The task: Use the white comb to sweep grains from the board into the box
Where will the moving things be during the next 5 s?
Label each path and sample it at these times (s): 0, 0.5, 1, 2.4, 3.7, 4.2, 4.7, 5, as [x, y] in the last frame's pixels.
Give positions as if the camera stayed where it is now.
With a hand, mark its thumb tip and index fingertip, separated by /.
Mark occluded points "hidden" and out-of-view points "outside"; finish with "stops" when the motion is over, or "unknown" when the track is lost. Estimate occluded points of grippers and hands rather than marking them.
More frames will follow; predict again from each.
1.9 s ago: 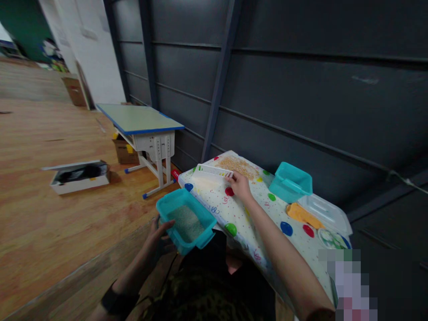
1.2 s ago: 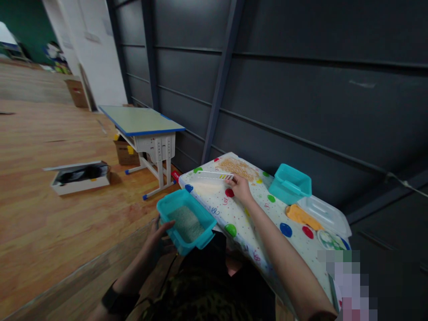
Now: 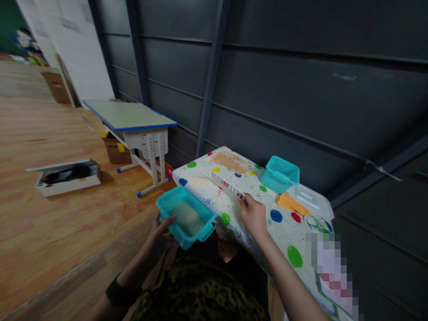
white comb: [227, 187] [221, 193] [210, 201] [212, 197] [208, 197] [207, 198] [206, 200] [219, 182]
right hand: [240, 199]/[237, 203] [237, 207]/[230, 204] [233, 220]/[222, 214] [233, 210]/[224, 205] [231, 219]/[220, 208] [231, 216]/[221, 208] [230, 219]/[220, 211] [233, 196]/[228, 193]

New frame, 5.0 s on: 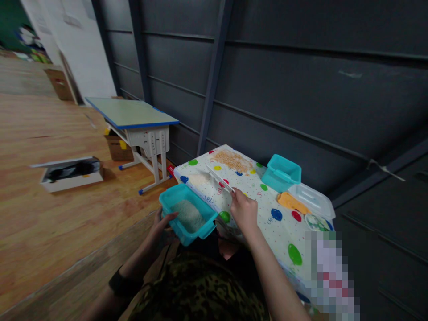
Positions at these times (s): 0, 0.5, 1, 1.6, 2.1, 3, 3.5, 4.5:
teal plastic box with white grains: [189, 214] [189, 214] [188, 214] [189, 214] [187, 213] [185, 212] [179, 205] [179, 205]
white comb: [220, 180] [218, 186] [206, 196] [211, 199] [210, 190] [208, 188] [192, 173] [198, 182]
right hand: [234, 194]/[229, 191] [231, 199]/[226, 197] [230, 217]/[219, 209] [231, 213]/[222, 208] [226, 202]/[219, 198] [226, 201]/[219, 199] [209, 182]/[204, 180] [216, 191]/[208, 188]

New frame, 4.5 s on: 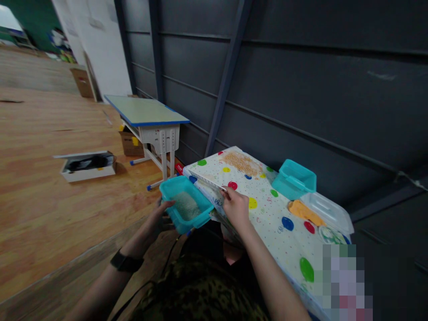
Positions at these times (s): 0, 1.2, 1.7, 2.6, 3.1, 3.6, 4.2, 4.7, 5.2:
white comb: [207, 183] [212, 192] [226, 178] [220, 199] [222, 184] [218, 188] [214, 199] [215, 196] [212, 177]
right hand: [224, 194]/[217, 190] [233, 202]/[226, 201] [238, 191]/[235, 196] [239, 215]/[229, 209] [237, 199]/[231, 195] [234, 199]/[228, 196] [237, 221]/[224, 210] [235, 210]/[226, 204] [228, 192]/[223, 190]

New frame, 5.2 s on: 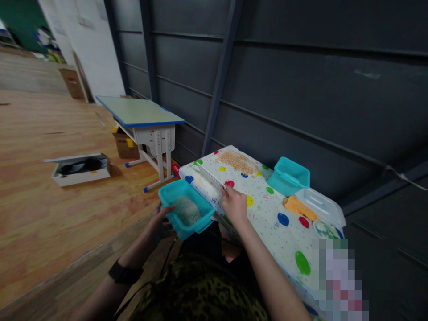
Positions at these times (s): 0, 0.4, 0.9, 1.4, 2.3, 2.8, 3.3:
white comb: [209, 177] [210, 185] [207, 196] [207, 196] [205, 184] [202, 192] [199, 181]
right hand: [225, 191]/[220, 189] [225, 197]/[219, 192] [227, 213]/[217, 205] [227, 212]/[217, 206] [219, 197]/[214, 193] [221, 206]/[212, 200] [215, 193]/[209, 187]

